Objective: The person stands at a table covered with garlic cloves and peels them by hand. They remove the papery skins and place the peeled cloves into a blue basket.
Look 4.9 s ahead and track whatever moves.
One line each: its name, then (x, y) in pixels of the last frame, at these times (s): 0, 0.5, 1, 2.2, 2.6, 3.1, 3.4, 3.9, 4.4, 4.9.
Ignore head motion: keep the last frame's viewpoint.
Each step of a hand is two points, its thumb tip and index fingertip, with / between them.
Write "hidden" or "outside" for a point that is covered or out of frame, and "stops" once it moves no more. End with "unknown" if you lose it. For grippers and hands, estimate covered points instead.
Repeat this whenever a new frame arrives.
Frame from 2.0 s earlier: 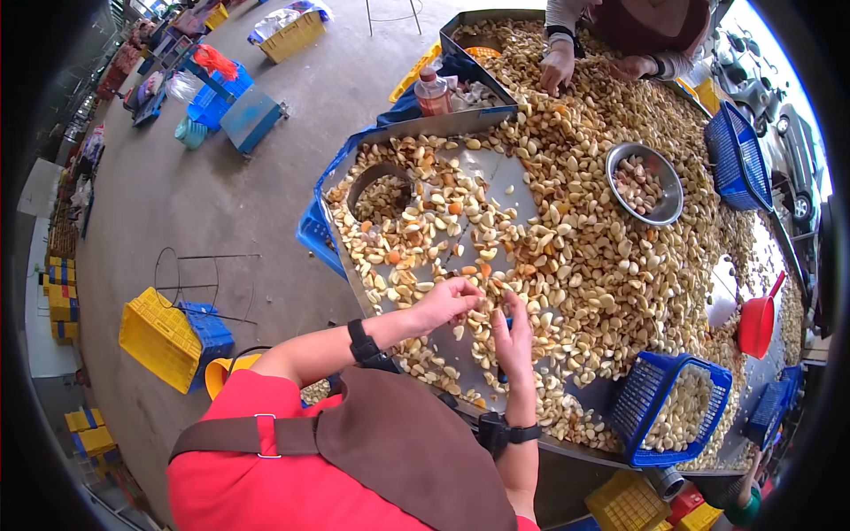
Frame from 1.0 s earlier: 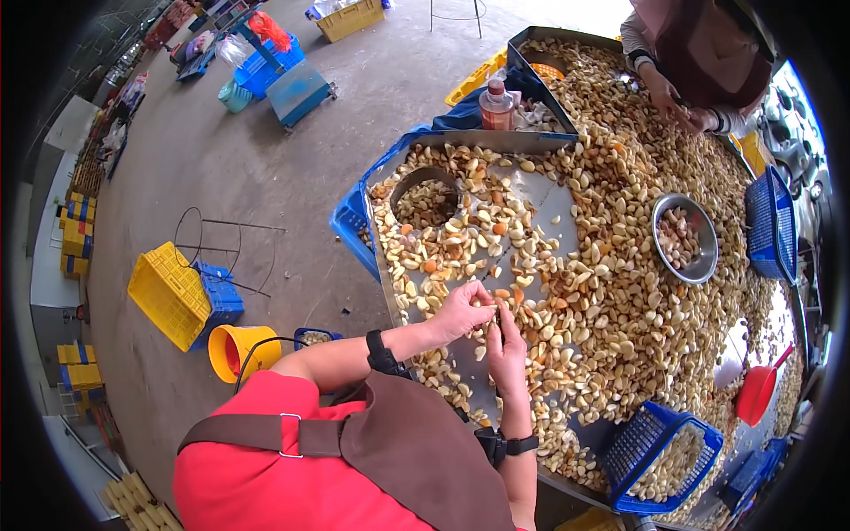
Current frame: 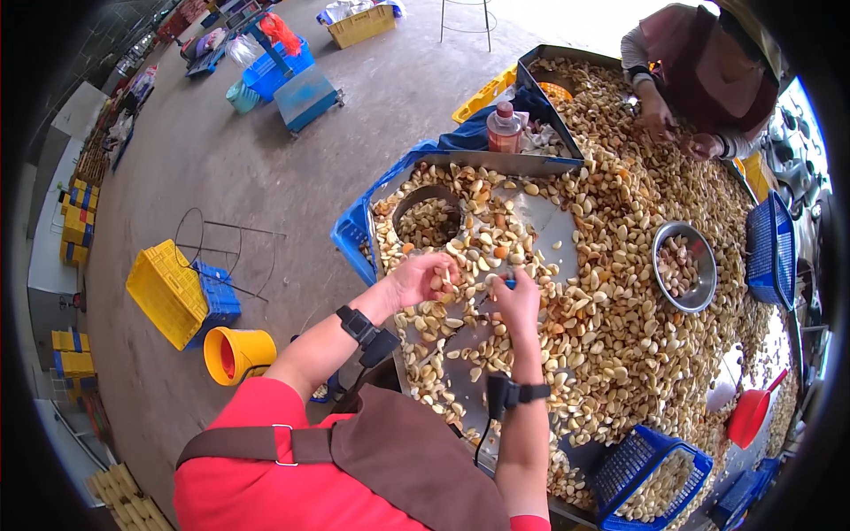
small knife with blue and black handle: (510, 284) (516, 313) (494, 304) (496, 344) (503, 330) (513, 327) (527, 327) (503, 271) (523, 281) (530, 269)
handful of garlic cloves: (441, 279) (484, 299) (476, 297) (473, 299) (474, 301) (479, 319) (472, 310) (474, 256) (468, 271) (474, 238)
left hand: (446, 259)/(453, 266) (493, 303)/(494, 294) (482, 287)/(483, 289) (477, 288)/(476, 280) (471, 284)/(480, 277) (491, 304)/(491, 316) (482, 288)/(484, 292) (471, 259)/(475, 252) (477, 263)/(482, 267) (478, 235)/(481, 235)
right hand: (496, 282)/(503, 279) (501, 297)/(501, 301) (486, 307)/(498, 283) (507, 308)/(502, 297) (489, 312)/(490, 309) (493, 315)/(499, 320) (513, 311)/(520, 312) (500, 268)/(506, 258) (513, 275)/(520, 273) (529, 275)/(536, 269)

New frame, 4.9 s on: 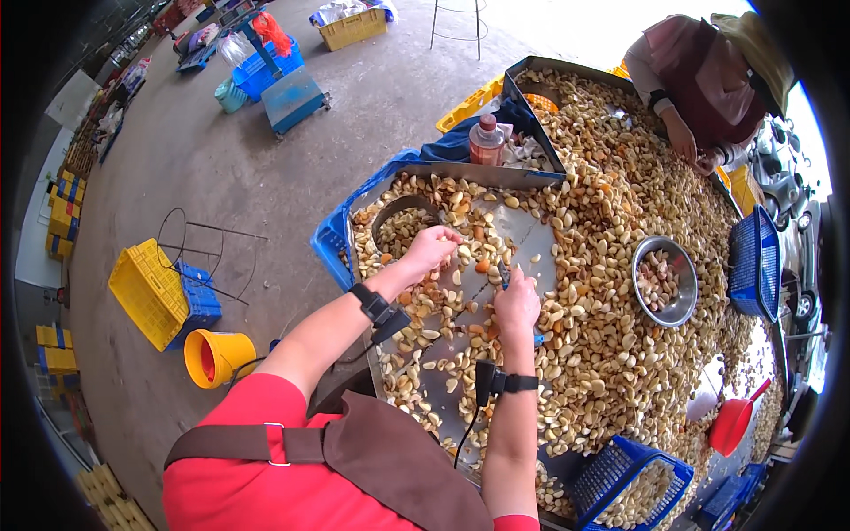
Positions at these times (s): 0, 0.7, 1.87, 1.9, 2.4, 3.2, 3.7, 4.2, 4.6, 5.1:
small knife with blue and black handle: (507, 281) (536, 338) (533, 369) (533, 370) (532, 442) (553, 432) (565, 426) (505, 374) (533, 360) (544, 350)
handful of garlic cloves: (452, 250) (494, 314) (514, 358) (516, 360) (554, 405) (629, 482) hidden hidden hidden hidden
handful of garlic cloves: hidden hidden hidden hidden hidden hidden hidden (464, 271) (493, 278) (491, 316)
left hand: (456, 247)/(459, 246) (508, 293)/(515, 305) (528, 349)/(533, 346) (530, 353)/(534, 349) (572, 402)/(578, 395) (613, 496)/(621, 484) (423, 417)/(426, 408) (460, 276)/(471, 265) (489, 285)/(491, 275) (490, 318)/(487, 312)
right hand: (506, 287)/(513, 281) (524, 322)/(529, 309) (531, 373)/(553, 349) (528, 376)/(549, 351) (541, 421)/(559, 403) (510, 469)/(516, 460) (552, 425)/(569, 413) (498, 375)/(512, 357) (527, 362)/(540, 352) (539, 350)/(560, 326)

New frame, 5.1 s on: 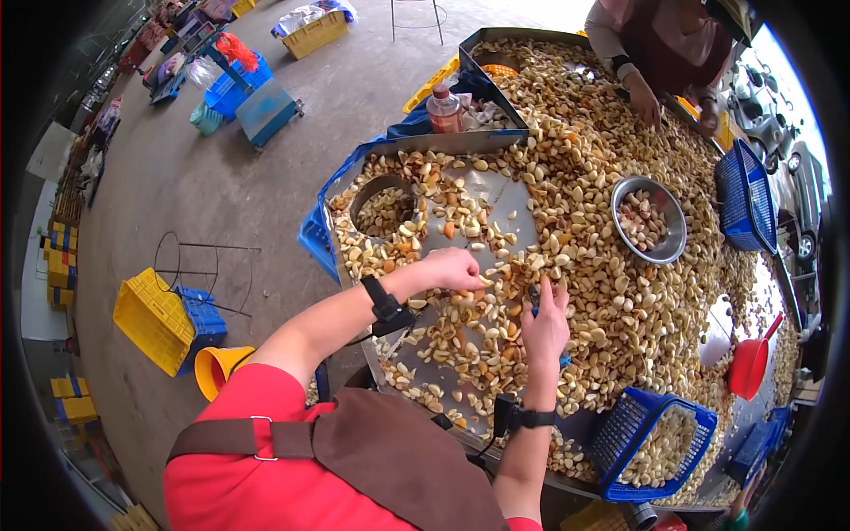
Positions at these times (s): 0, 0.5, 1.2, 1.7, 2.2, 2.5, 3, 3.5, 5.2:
small knife with blue and black handle: (535, 305) (541, 327) (570, 372) (546, 349) (528, 351) (519, 381) (493, 360) (472, 351) (495, 385)
handful of garlic cloves: (478, 280) (503, 261) (502, 362) (443, 295) (458, 296) (438, 298) (450, 322) (463, 328) (400, 278)
left hand: (477, 281)/(474, 277) (493, 273)/(503, 262) (483, 380)/(493, 375) (433, 308)/(453, 301) (452, 304)/(461, 298) (433, 299)/(442, 294) (456, 328)/(462, 319) (464, 337)/(471, 320) (398, 276)/(404, 268)
right hand: (530, 307)/(548, 279) (534, 327)/(546, 313) (560, 369)/(577, 357) (537, 348)/(552, 333) (521, 351)/(532, 339) (516, 387)/(525, 377) (484, 359)/(500, 339) (467, 359)/(490, 324) (482, 386)/(495, 384)

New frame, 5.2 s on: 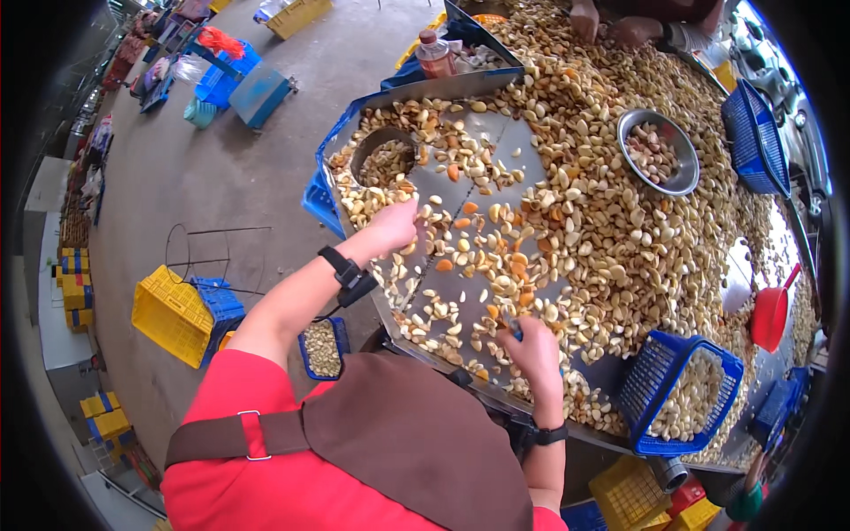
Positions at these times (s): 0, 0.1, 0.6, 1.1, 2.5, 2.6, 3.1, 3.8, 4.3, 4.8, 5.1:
small knife with blue and black handle: (515, 332) (511, 320) (520, 319) (521, 348) (556, 327) (571, 331) (506, 350) (564, 332) (566, 339) (536, 370) (608, 369)
handful of garlic cloves: (409, 228) (427, 221) (482, 290) (519, 283) (521, 299) (510, 289) (562, 244) (507, 248) (512, 315) (496, 302) (522, 323)
left hand: (407, 226)/(412, 218) (421, 231)/(430, 224) (489, 295)/(486, 293) (518, 282)/(521, 281) (525, 302)/(537, 290) (521, 279)/(529, 277) (560, 250)/(566, 239) (515, 247)/(519, 241) (533, 304)/(532, 315) (521, 302)/(517, 304) (512, 326)/(521, 321)
right hand: (502, 334)/(515, 330) (508, 320)/(515, 319) (516, 324)/(524, 314) (527, 350)/(535, 335) (549, 328)/(573, 307) (557, 331)/(581, 314) (507, 351)/(514, 338) (562, 340)/(573, 336) (556, 339)/(568, 336) (534, 371)/(543, 368) (599, 367)/(609, 364)

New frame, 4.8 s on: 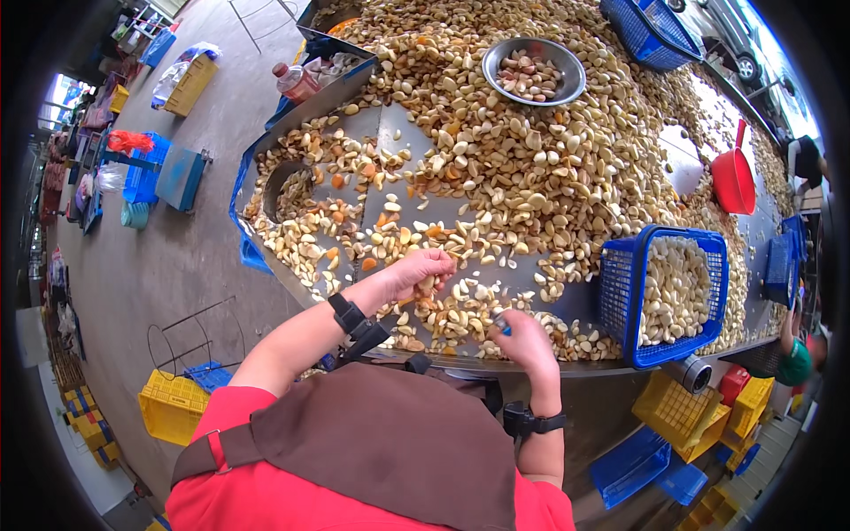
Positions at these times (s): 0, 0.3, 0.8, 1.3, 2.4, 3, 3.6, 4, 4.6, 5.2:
small knife with blue and black handle: (503, 328) (578, 298) (563, 312) (495, 313) (528, 319) (516, 306) (533, 315) (513, 316) (567, 365) (563, 357)
handful of garlic cloves: (433, 279) (470, 288) (449, 287) (412, 271) (482, 311) (454, 297) (460, 298) (452, 296) (623, 275) hidden
left hand: (457, 269)/(455, 273) (461, 295)/(468, 287) (452, 289)/(450, 287) (420, 282)/(425, 282) (497, 293)/(503, 304) (463, 269)/(473, 291) (473, 269)/(482, 283) (464, 268)/(476, 281) (645, 248)/(646, 263) (628, 244)/(637, 238)
right hand: (501, 329)/(509, 323) (568, 300)/(578, 293) (550, 312)/(562, 310) (493, 321)/(502, 308) (518, 312)/(529, 304) (509, 308)/(521, 301) (520, 315)/(531, 310) (510, 317)/(517, 308) (531, 352)/(537, 346) (530, 342)/(530, 339)

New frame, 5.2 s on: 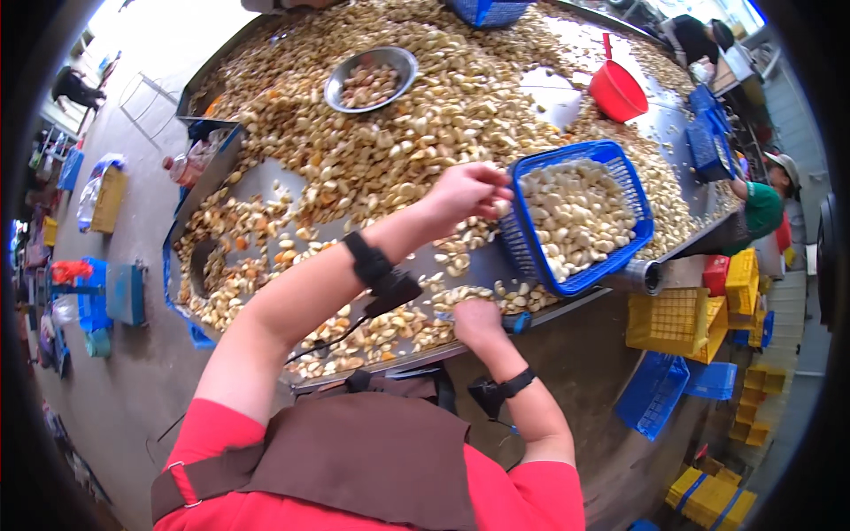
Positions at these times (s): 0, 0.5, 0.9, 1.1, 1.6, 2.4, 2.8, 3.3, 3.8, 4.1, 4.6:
small knife with blue and black handle: (505, 321) (514, 318) (556, 296) (492, 274) (474, 245) (385, 231) (404, 257) (433, 250) (413, 282) (410, 290) (445, 279)
left hand: (497, 188)/(508, 179) (530, 187)/(550, 168) (406, 236)/(419, 230) (362, 361)/(368, 358) (398, 300)/(403, 292) (326, 257)/(334, 258) (319, 245)/(319, 233) (333, 289)/(327, 276) (329, 325)/(340, 321) (289, 273)/(291, 263) (306, 256)/(305, 246)
right hand: (465, 321)/(465, 319) (503, 310)/(514, 299) (534, 283)/(538, 278) (470, 277)/(477, 267) (466, 253)/(478, 230) (394, 235)/(394, 210) (400, 263)/(403, 245) (422, 254)/(429, 247) (414, 289)/(417, 274) (413, 295)/(412, 282) (437, 284)/(442, 272)

